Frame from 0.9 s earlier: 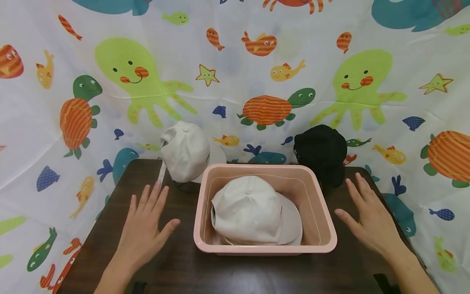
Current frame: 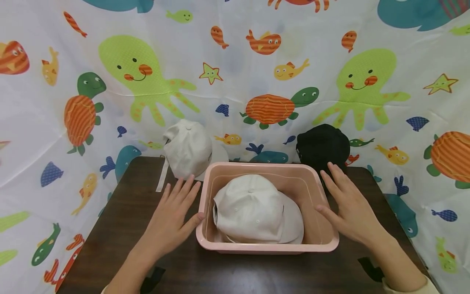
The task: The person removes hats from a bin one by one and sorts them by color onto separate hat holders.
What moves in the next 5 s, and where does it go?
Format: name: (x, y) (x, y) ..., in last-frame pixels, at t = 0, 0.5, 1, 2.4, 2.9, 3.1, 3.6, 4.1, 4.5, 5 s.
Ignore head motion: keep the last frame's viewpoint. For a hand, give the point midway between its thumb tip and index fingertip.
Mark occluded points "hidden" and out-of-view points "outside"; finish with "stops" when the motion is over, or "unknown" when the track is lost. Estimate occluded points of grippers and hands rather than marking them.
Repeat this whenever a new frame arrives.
right hand: (316, 189) (301, 188) (291, 188) (264, 199) (262, 202) (262, 203) (264, 204) (265, 200) (270, 196) (276, 190)

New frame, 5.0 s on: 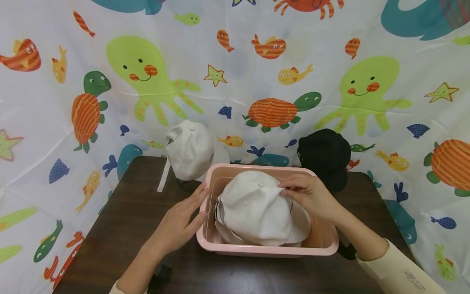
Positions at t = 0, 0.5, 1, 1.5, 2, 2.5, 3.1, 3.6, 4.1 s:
white baseball cap: (261, 209) (265, 206) (267, 202) (267, 192) (263, 177) (256, 163) (239, 141) (219, 126) (204, 123)
right hand: (278, 192) (280, 186) (281, 179) (281, 168) (279, 151) (269, 137) (250, 113) (231, 98) (214, 95)

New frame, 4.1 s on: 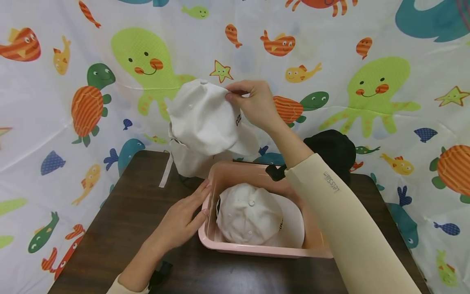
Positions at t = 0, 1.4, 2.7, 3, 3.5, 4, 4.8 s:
white baseball cap: (210, 120) (200, 137) (195, 144) stops
right hand: (221, 92) (204, 114) (201, 127) (203, 129) (210, 136) (225, 134) (242, 152)

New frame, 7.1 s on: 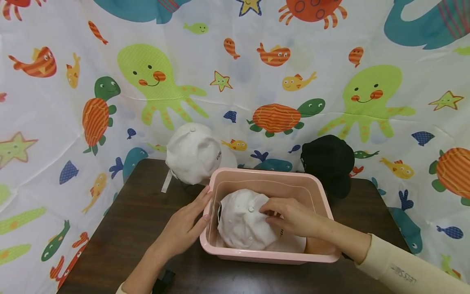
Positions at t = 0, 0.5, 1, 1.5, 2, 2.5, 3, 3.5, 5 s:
white baseball cap: (256, 221) (257, 221) (259, 217) (263, 213) (266, 206) (267, 195) (266, 182) (260, 169) (232, 130)
right hand: (259, 220) (263, 216) (269, 206) (276, 196) (282, 187) (283, 175) (284, 162) (277, 148) (249, 107)

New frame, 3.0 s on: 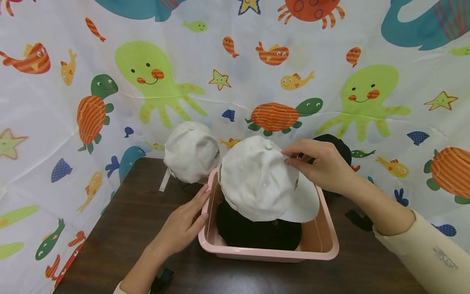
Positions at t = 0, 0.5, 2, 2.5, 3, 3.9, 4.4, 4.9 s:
white baseball cap: (264, 180) (259, 168) (231, 129) (224, 125) (212, 124) (201, 131) (198, 138) (195, 143)
right hand: (282, 161) (276, 147) (248, 106) (239, 103) (227, 104) (216, 111) (210, 116) (203, 122)

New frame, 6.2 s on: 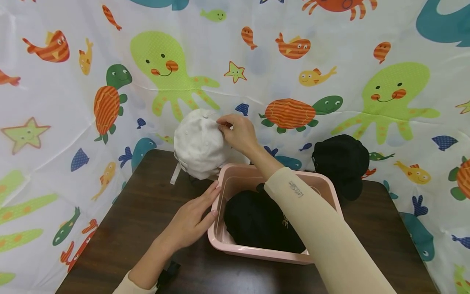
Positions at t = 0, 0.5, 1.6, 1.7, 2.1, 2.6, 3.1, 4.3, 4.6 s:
right hand: (214, 124) (214, 128) (220, 131) (222, 130) (233, 127) (250, 127) (264, 134) (277, 167) (278, 179)

